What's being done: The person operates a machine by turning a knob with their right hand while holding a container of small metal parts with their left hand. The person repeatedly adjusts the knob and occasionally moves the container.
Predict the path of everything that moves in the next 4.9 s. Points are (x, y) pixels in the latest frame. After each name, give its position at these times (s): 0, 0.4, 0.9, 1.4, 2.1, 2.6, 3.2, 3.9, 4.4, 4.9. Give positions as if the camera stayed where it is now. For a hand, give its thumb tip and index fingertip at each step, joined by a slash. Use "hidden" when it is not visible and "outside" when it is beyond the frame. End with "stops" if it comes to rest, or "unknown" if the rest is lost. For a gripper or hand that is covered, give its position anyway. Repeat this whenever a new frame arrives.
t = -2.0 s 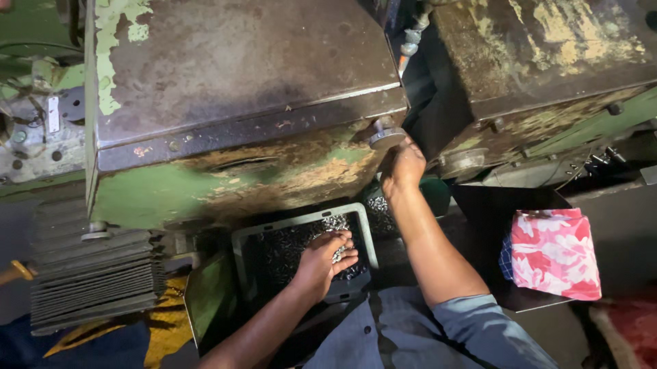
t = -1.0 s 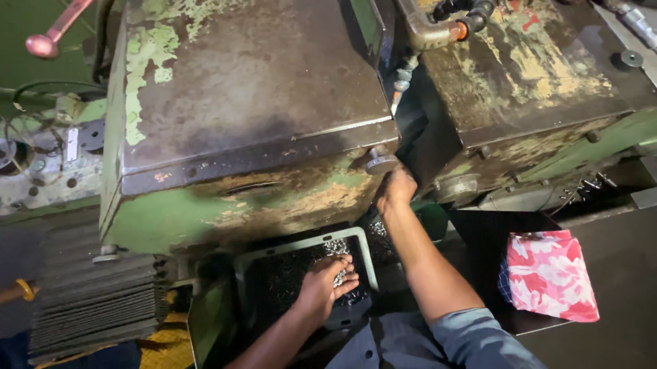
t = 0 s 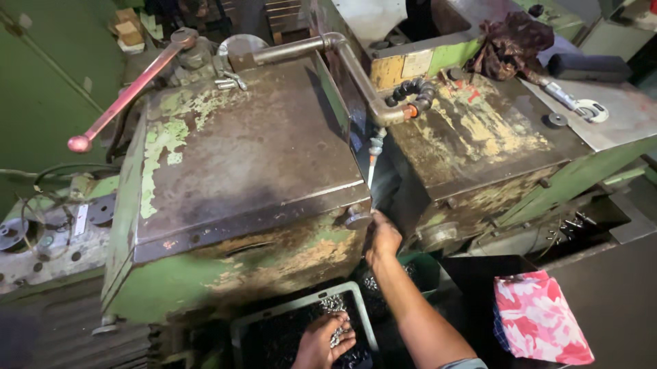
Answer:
handful of small metal pins: (337, 336) (337, 332) (330, 320) (352, 291) (377, 258) hidden hidden hidden hidden hidden
left hand: (339, 315)/(345, 314) (338, 317)/(344, 315) (327, 303)/(333, 304) (364, 328)/(362, 319) (334, 353)/(334, 315) (314, 333)/(314, 299) (309, 330)/(311, 298) (308, 336)/(309, 296) (310, 326)/(308, 296) (309, 332)/(309, 297)
right hand: (375, 212)/(372, 211) (372, 212)/(370, 211) (358, 290)/(347, 295) (347, 298)/(339, 302) (380, 247)/(378, 236) (365, 213)/(362, 210) stops

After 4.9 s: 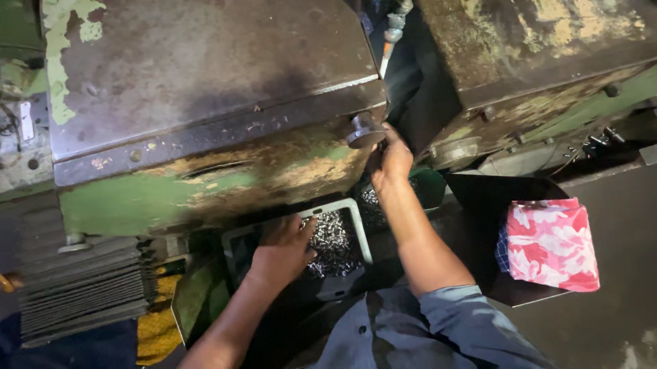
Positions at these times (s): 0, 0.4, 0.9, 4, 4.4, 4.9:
left hand: (314, 254)/(313, 220) (313, 266)/(314, 234) (314, 269)/(315, 232) (580, 353)/(614, 322) (362, 260)/(357, 247) (338, 264)/(335, 235)

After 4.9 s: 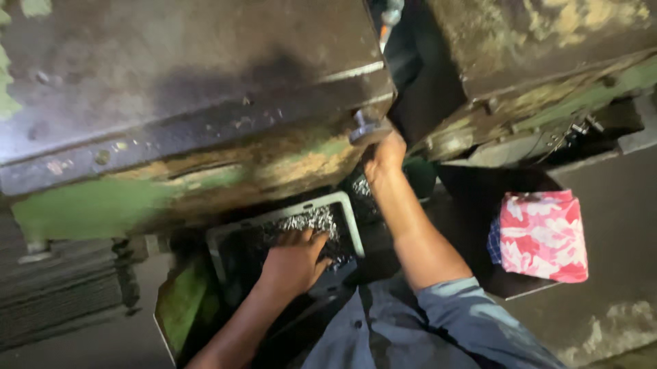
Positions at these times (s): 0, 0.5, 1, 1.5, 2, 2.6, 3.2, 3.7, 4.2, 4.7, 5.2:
left hand: (329, 263)/(326, 234) (320, 268)/(326, 234) (323, 263)/(327, 229) (336, 257)/(343, 221) (328, 259)/(336, 216) (328, 259)/(337, 216) (326, 261)/(336, 217) (325, 262)/(333, 220) stops
right hand: (371, 122)/(365, 112) (381, 118)/(372, 109) (381, 111)/(375, 108) (376, 113)/(372, 111) (376, 114)/(368, 108) (387, 117)/(377, 113) (386, 115)/(380, 109) (380, 121)/(377, 110) (376, 118)/(373, 108) stops

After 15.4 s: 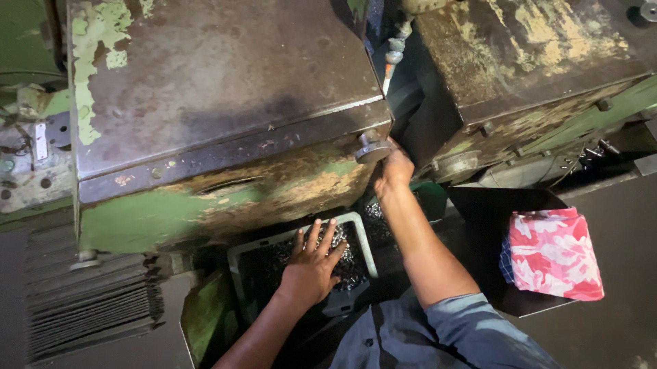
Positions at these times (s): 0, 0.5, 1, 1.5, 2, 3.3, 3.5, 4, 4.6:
left hand: (338, 281)/(344, 243) (338, 283)/(344, 245) (334, 280)/(340, 247) (337, 266)/(336, 246) (332, 288)/(333, 245) (285, 342)/(279, 334) (286, 342)/(279, 333) (288, 338)/(278, 328) (292, 334)/(280, 321)
right hand: (386, 141)/(383, 133) (385, 140)/(383, 135) (382, 136)/(378, 128) (379, 138)/(378, 137) (391, 151)/(387, 146) (391, 144)/(385, 137) stops

